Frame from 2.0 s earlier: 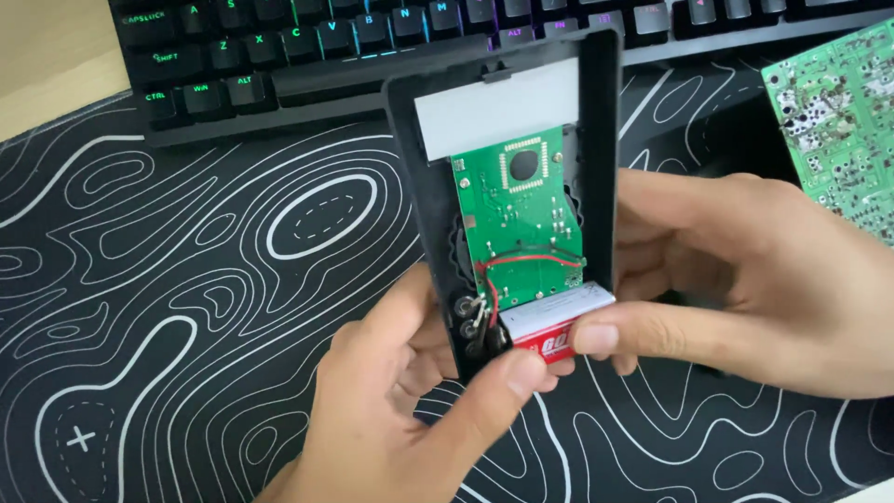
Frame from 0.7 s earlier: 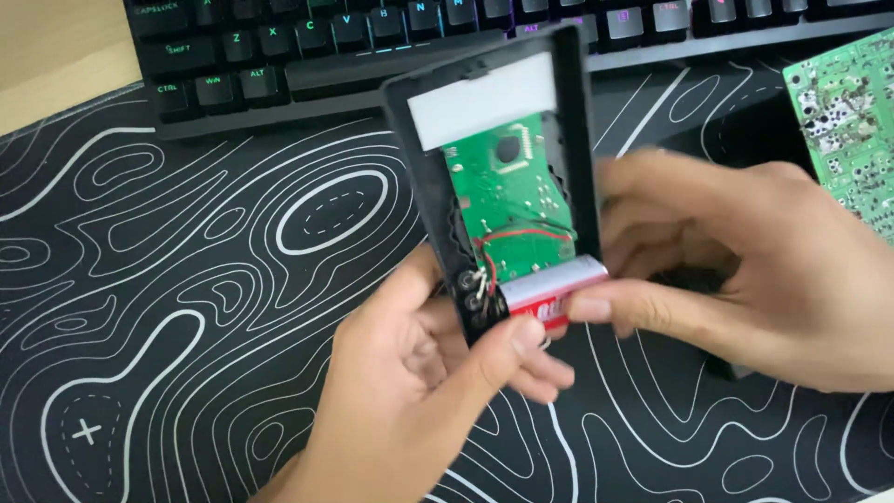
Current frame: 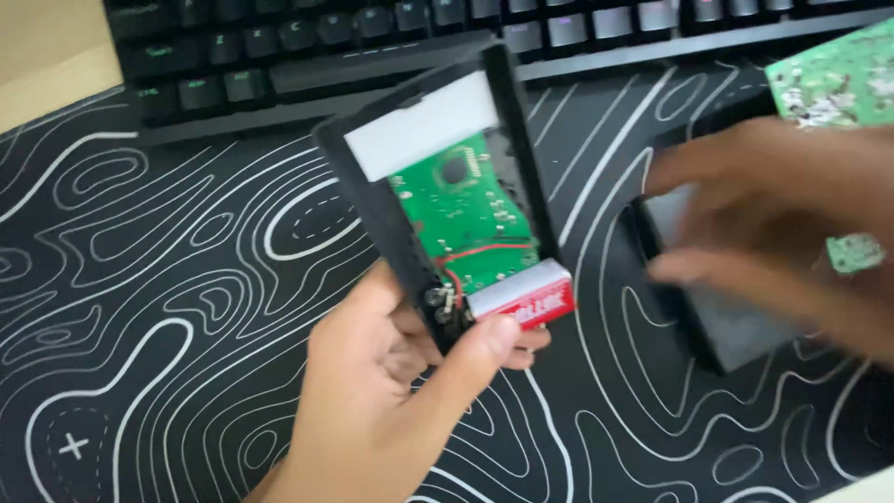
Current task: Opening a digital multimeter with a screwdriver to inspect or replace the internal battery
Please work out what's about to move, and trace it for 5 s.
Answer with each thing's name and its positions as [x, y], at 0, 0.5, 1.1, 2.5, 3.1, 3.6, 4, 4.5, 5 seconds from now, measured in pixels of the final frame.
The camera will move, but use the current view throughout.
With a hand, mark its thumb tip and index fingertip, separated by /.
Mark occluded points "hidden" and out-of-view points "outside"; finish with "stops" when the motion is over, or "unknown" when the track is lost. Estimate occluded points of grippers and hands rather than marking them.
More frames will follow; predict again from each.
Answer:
black digital multimeter body: [450, 203] [460, 233] [444, 227] [495, 332] [449, 379] [597, 344] [568, 359] [573, 404] [558, 400]
black plastic back cover: [719, 293] [719, 293] [696, 310] [569, 420] [540, 383] [625, 364] [604, 391] [604, 447] [622, 450]
red 9V battery: [522, 300] [519, 326] [502, 320] hidden hidden hidden hidden hidden hidden
left hand: [511, 325]/[501, 265] [507, 346]/[502, 269] [496, 352]/[481, 260] outside/[538, 298] outside/[545, 334] [499, 439]/[559, 324] [565, 411]/[506, 325] [549, 468]/[513, 340] [534, 406]/[539, 330]
right hand: [672, 288]/[659, 218] [683, 350]/[791, 234] [809, 394]/[639, 275] [645, 345]/[562, 299] [629, 332]/[495, 335] [651, 363]/[557, 314] [666, 416]/[585, 311] [682, 482]/[600, 355] [708, 481]/[654, 360]

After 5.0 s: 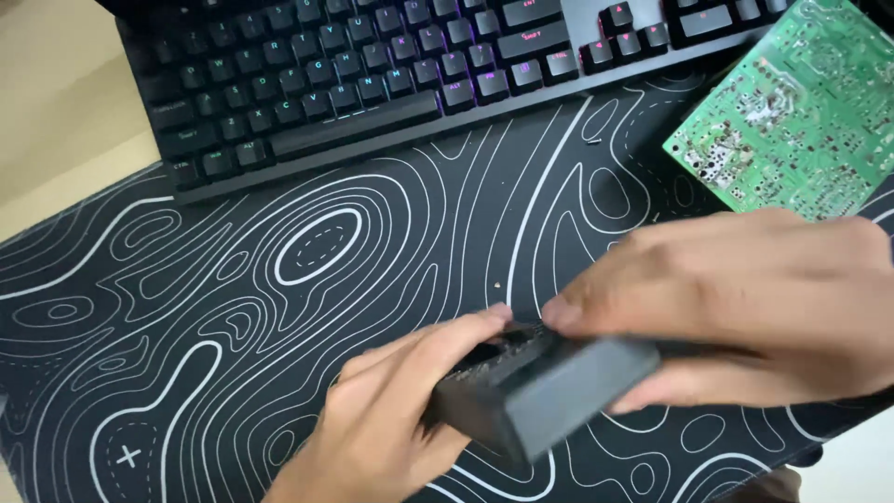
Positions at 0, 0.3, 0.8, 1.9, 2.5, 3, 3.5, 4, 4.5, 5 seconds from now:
black digital multimeter body: [510, 366] [478, 280] [481, 265] [519, 301] [550, 299] [563, 324] [547, 310] [540, 304] [532, 316] [545, 322]
black plastic back cover: [566, 402] [481, 298] [512, 263] hidden hidden hidden hidden hidden hidden hidden
left hand: [502, 381]/[495, 315] [474, 337]/[468, 288] [523, 278]/[452, 201] [423, 223]/[599, 262] [475, 218]/[639, 287] [488, 243]/[635, 341] [463, 227]/[629, 296] [458, 283]/[601, 273] [453, 300]/[577, 262] [456, 305]/[611, 267]
right hand: [617, 410]/[566, 320] [537, 397]/[495, 327] [513, 353]/[546, 323] [565, 409]/[558, 176] [580, 349]/[567, 288] [604, 384]/[593, 298] [576, 333]/[604, 185] [578, 344]/[613, 286] [567, 338]/[605, 320] [572, 346]/[624, 346]

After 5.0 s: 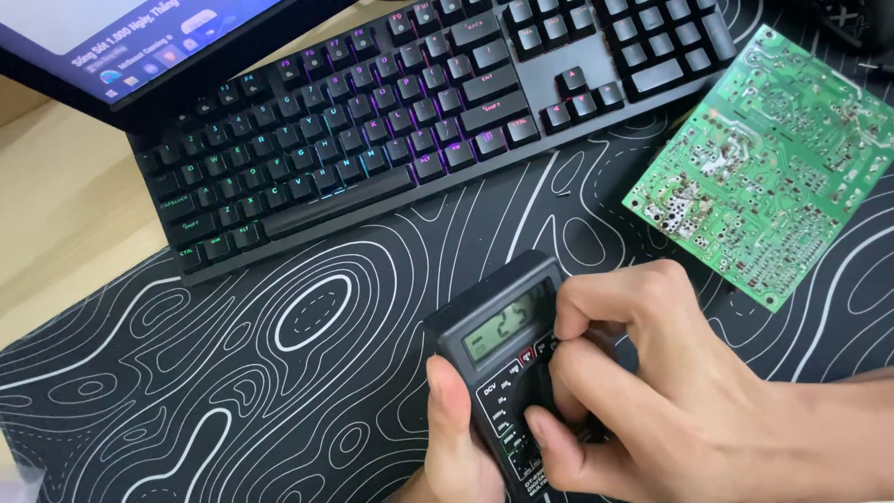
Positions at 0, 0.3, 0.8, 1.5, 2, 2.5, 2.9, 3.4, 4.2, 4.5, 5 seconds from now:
black digital multimeter body: [517, 374] [506, 357] [516, 346] [510, 344] [503, 346] [427, 290] [432, 282] [431, 262] [471, 260] [437, 238] [421, 274]
black plastic back cover: hidden hidden hidden hidden hidden [462, 306] [437, 280] [437, 258] [514, 245] [562, 181] [501, 186]
left hand: [434, 361]/[586, 310] [412, 307]/[573, 308] [430, 318]/[556, 256] [478, 310]/[551, 280] [429, 295]/[571, 316] [424, 279]/[464, 231] [440, 263]/[445, 228] [478, 279]/[430, 213] [479, 290]/[444, 173] [379, 247]/[403, 187] [389, 302]/[396, 252]
right hand: [536, 402]/[587, 400] [527, 406]/[577, 376] [523, 368]/[569, 346] [520, 367]/[557, 346] [530, 390]/[560, 321] [631, 228]/[614, 170] [651, 194]/[632, 208] [642, 225]/[645, 237] [538, 359]/[523, 167] [557, 272]/[569, 109] [499, 328]/[512, 233]

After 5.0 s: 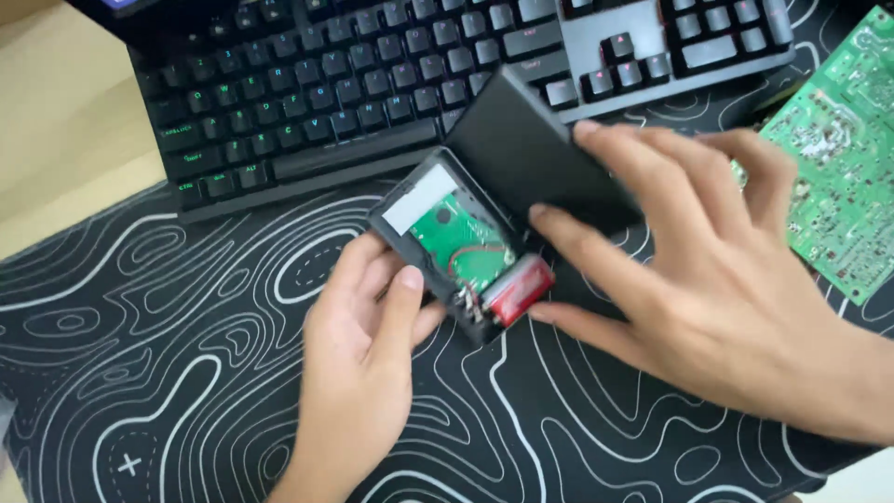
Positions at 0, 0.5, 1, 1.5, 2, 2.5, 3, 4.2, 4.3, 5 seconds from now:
black digital multimeter body: [450, 245] [476, 259] [464, 266] [465, 266] [464, 267] [480, 275] [488, 280] stops
black plastic back cover: [542, 161] [568, 146] [568, 146] [568, 146] [568, 146] [568, 146] [568, 146] [586, 155] [582, 161] [581, 220]
red 9V battery: [518, 289] [514, 324] [537, 334] [544, 307] [534, 319] [604, 221] [689, 125] [73, 165] [81, 163] [49, 168]
left hand: [415, 271]/[423, 220] [494, 371]/[467, 300] [480, 347]/[481, 321] [485, 303]/[486, 284] [455, 297]/[477, 302] [462, 291]/[466, 276] [525, 367]/[514, 347] [83, 175]/[61, 160] [90, 178]/[72, 159] [481, 374]/[477, 286]
right hand: [526, 310]/[555, 211] [522, 342]/[522, 298] [549, 346]/[512, 313] [539, 338]/[519, 310] [531, 343]/[511, 328] [618, 238]/[567, 222] [671, 148]/[684, 118] [600, 227]/[620, 77] [601, 233]/[615, 89] [571, 316]/[596, 225]

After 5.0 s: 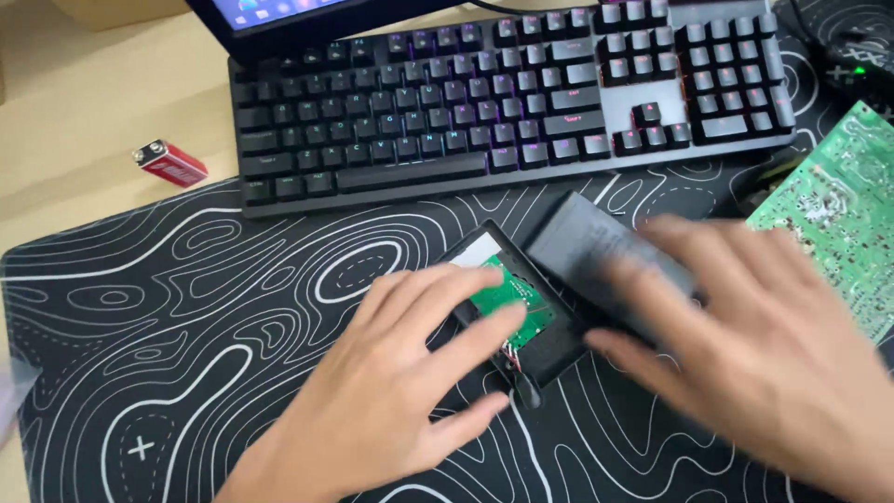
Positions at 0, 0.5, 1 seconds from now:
left hand: [505, 397]/[513, 312] [515, 386]/[495, 256] [554, 395]/[472, 230]
right hand: [589, 353]/[619, 273] [538, 402]/[549, 355] [629, 340]/[632, 232]

